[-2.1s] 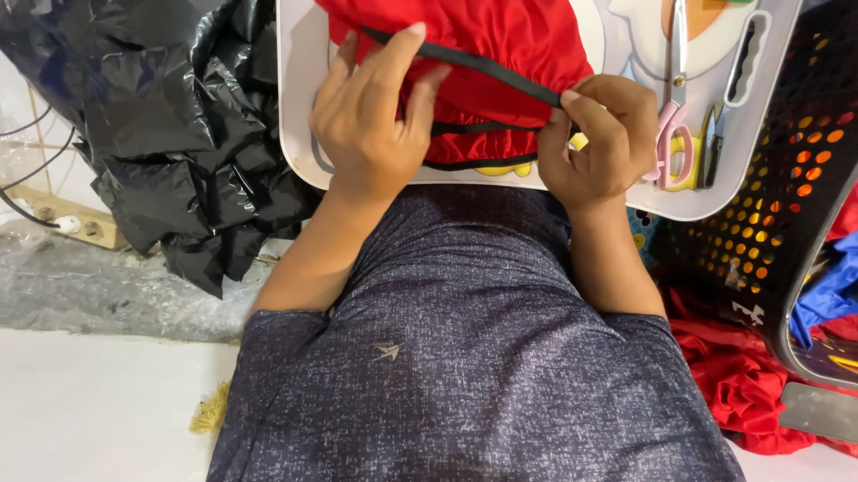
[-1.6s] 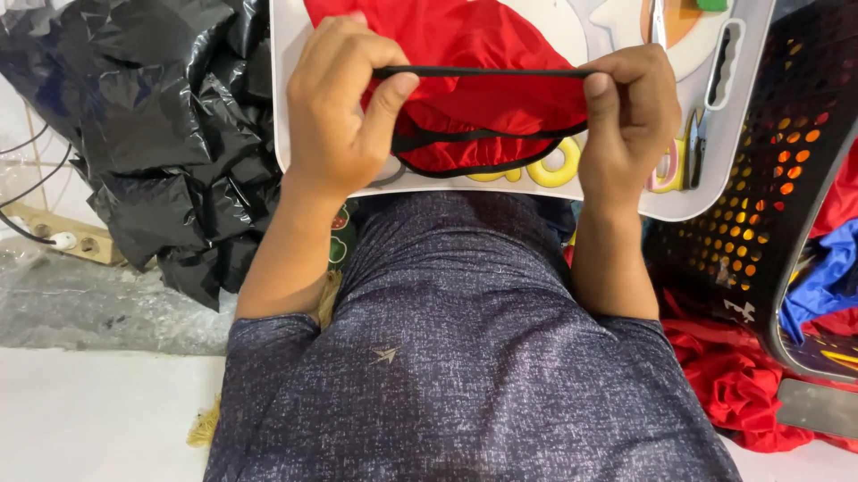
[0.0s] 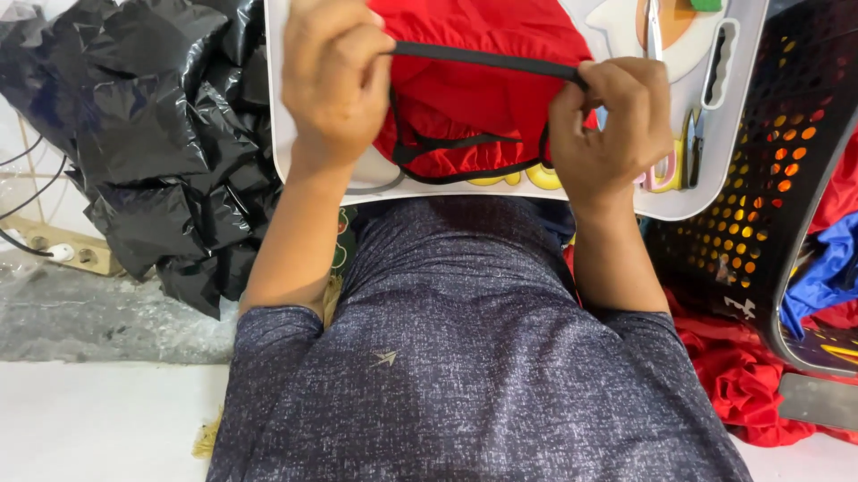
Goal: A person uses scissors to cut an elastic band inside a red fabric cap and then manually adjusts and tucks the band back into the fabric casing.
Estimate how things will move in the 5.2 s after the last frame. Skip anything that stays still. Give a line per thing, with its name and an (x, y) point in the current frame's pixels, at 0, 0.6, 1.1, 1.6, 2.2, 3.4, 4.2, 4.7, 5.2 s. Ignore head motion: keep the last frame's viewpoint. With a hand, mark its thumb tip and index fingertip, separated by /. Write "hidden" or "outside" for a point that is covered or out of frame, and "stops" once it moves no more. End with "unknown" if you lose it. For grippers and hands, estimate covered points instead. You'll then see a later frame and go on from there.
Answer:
red fabric cap with black elastic trim: (472, 83) (465, 68) (476, 69) (486, 59) (476, 81) (468, 87) (479, 81) (469, 83) (461, 84)
black thread snips: (692, 149) (692, 149) (692, 149) (692, 149) (692, 149) (692, 149) (699, 141) (700, 133) (762, 119)
left hand: (373, 21)/(387, 37) outside (390, 7)/(398, 21) (481, 94)/(486, 98) (366, 80)/(384, 103) (459, 121)/(471, 141) (445, 97)/(449, 127) (455, 113)/(469, 126) (453, 121)/(467, 126)
right hand: (593, 75)/(586, 70) (655, 88)/(643, 102) (615, 89)/(608, 98) (529, 98)/(522, 100) (619, 96)/(612, 120) (516, 137)/(529, 162) (689, 151)/(702, 143) (701, 143)/(713, 134) (760, 132)/(763, 110)

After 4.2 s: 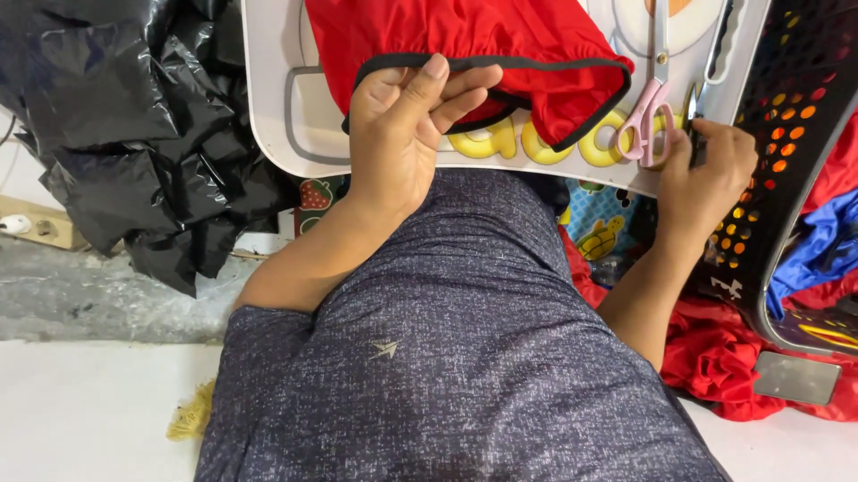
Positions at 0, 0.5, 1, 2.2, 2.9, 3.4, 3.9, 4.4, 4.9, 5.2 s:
red fabric cap with black elastic trim: (476, 47) (465, 48) (456, 48) (454, 58) stops
black thread snips: (694, 123) (695, 115) (760, 102) (491, 113) (496, 118) (510, 127) (504, 127) (526, 121) (522, 123) (495, 133)
left hand: (439, 63)/(441, 98) (449, 82)/(464, 96) (447, 90)/(462, 97) (460, 106)/(467, 116) (465, 111)/(477, 118) (454, 106)/(470, 116) (460, 111)/(476, 116) (458, 107)/(456, 109) (438, 96)/(446, 106) (443, 100)/(452, 107)
right hand: (683, 134)/(696, 126) (694, 126)/(707, 117) (755, 115)/(760, 92) (496, 126)/(513, 106) (497, 124)/(516, 106) (507, 134)/(528, 112) (494, 131)/(518, 107) (516, 132)/(541, 98) (506, 129)/(525, 86) (493, 136)/(509, 107)

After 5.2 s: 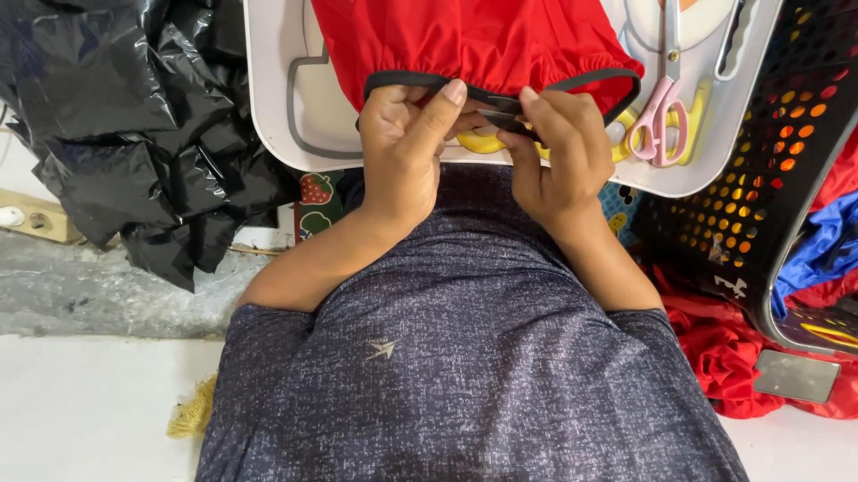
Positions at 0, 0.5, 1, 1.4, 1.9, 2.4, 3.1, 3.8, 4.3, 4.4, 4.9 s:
red fabric cap with black elastic trim: (476, 47) (475, 43) (483, 43) (492, 50) (475, 43) (473, 39) (490, 48) (490, 61) (477, 65) (487, 65) (490, 56)
black thread snips: (516, 123) (504, 107) (531, 152) (584, 135) (571, 135) (545, 166) (550, 150) (562, 150) (575, 99) (555, 97) (544, 102)
left hand: (459, 89)/(467, 96) (442, 89)/(469, 110) (444, 80)/(428, 124) outside/(329, 38) (407, 20)/(421, 47) (401, 48)/(450, 28) (462, 71)/(458, 44) (452, 90)/(458, 87) (472, 119)/(474, 107) (479, 117)/(480, 108) (480, 92)/(473, 84)
right hand: (508, 127)/(526, 97) (510, 118)/(518, 92) (512, 106)/(525, 91) (602, 75)/(591, 82) (591, 71)/(584, 65) (523, 94)/(543, 81) (558, 76)/(560, 82) (552, 82)/(563, 102) (553, 59)/(553, 74) (531, 73)/(528, 81) (534, 122)/(553, 77)

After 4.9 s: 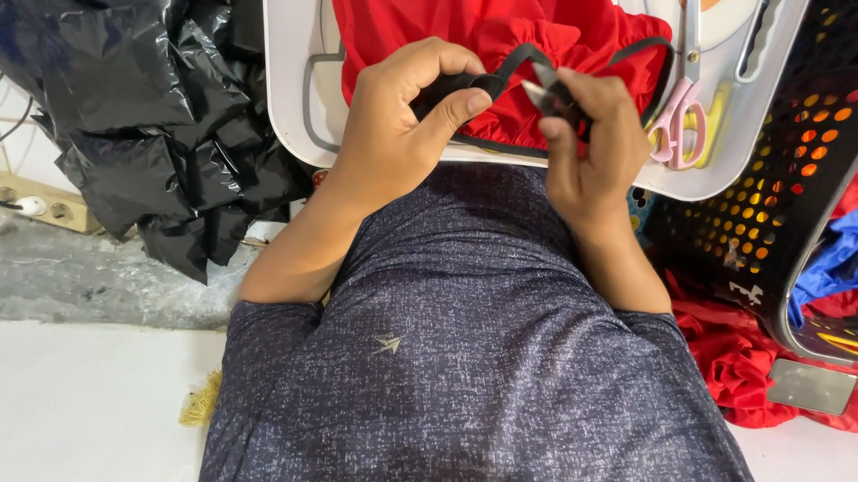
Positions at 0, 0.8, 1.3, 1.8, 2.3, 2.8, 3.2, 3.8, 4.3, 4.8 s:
black thread snips: (556, 103) (538, 105) (537, 111) (535, 107) (518, 109) (517, 107) (537, 109) (543, 105) (608, 86) (599, 88)
left hand: (492, 92)/(485, 84) (490, 95)/(483, 89) (487, 90)/(472, 89) (474, 81)/(470, 93) (478, 83)/(472, 101) (478, 84)/(477, 97) (479, 92)/(475, 101) (484, 96)/(475, 107) (470, 104)/(496, 116) (478, 108)/(492, 115)
right hand: (545, 123)/(566, 77) (528, 122)/(541, 86) (526, 134)/(547, 90) (529, 127)/(538, 88) (509, 126)/(531, 89) (509, 121)/(531, 86) (521, 128)/(545, 88) (538, 120)/(542, 90) (540, 90)/(544, 111) (538, 97)/(552, 123)

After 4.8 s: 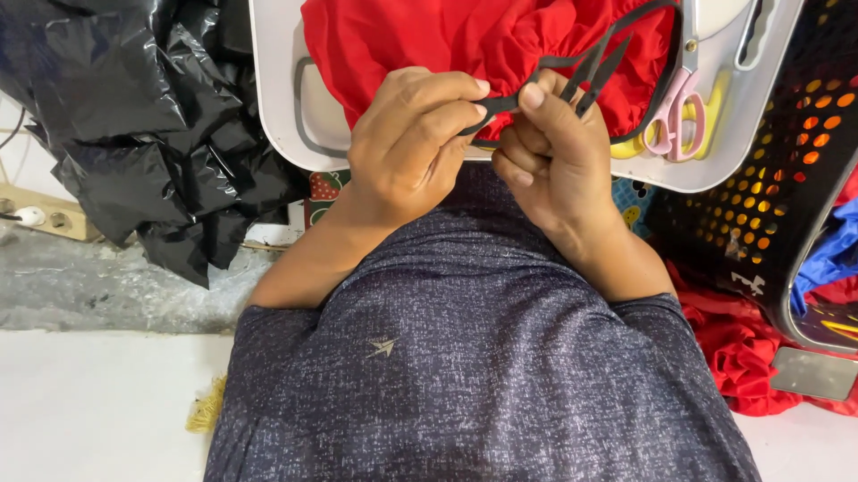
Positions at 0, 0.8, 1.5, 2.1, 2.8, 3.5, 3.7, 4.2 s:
red fabric cap with black elastic trim: (493, 56) (494, 49) (505, 59) (513, 62) (516, 52) (499, 48) stops
black thread snips: (591, 78) (537, 129) (539, 138) (535, 143) (564, 125) (542, 105) stops
left hand: (466, 103)/(481, 110) (456, 106)/(472, 122) (463, 112)/(474, 134) (469, 120)/(477, 138) (507, 136)/(504, 138) (458, 80)/(484, 97) (449, 71)/(484, 80) (491, 109)/(475, 49)
right hand: (529, 89)/(544, 116) (526, 149)/(548, 114) (531, 154)/(553, 122) (528, 160)/(549, 128) (496, 124)/(546, 128) (519, 89)/(516, 91) (511, 103)/(497, 96) (521, 113)/(511, 118)

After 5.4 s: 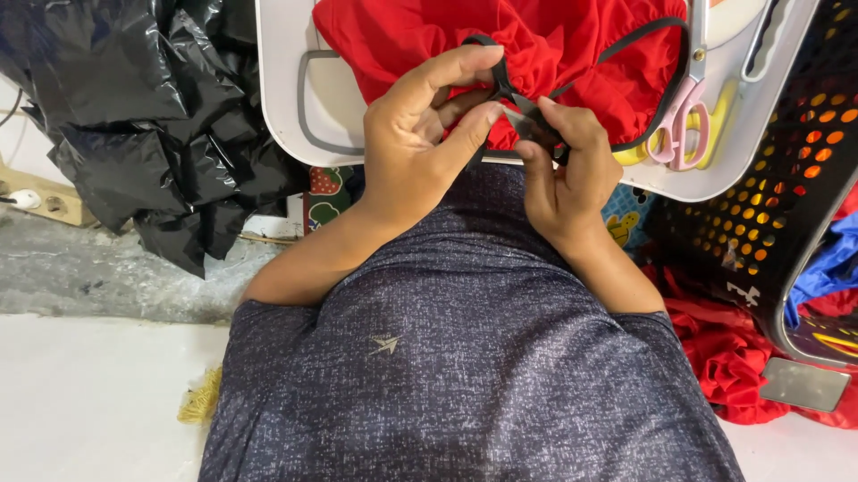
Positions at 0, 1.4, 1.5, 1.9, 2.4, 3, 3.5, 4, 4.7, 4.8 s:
black thread snips: (538, 129) (543, 110) (533, 110) (525, 104) (526, 117) (518, 111) (515, 110) stops
right hand: (526, 144)/(550, 109) (538, 129)/(563, 97) (529, 127)/(552, 99) (524, 129)/(548, 101) (521, 135)/(543, 101) (511, 130)/(530, 105) (507, 130)/(532, 101) (509, 128)/(530, 104) (506, 128)/(530, 101) (499, 130)/(528, 102)

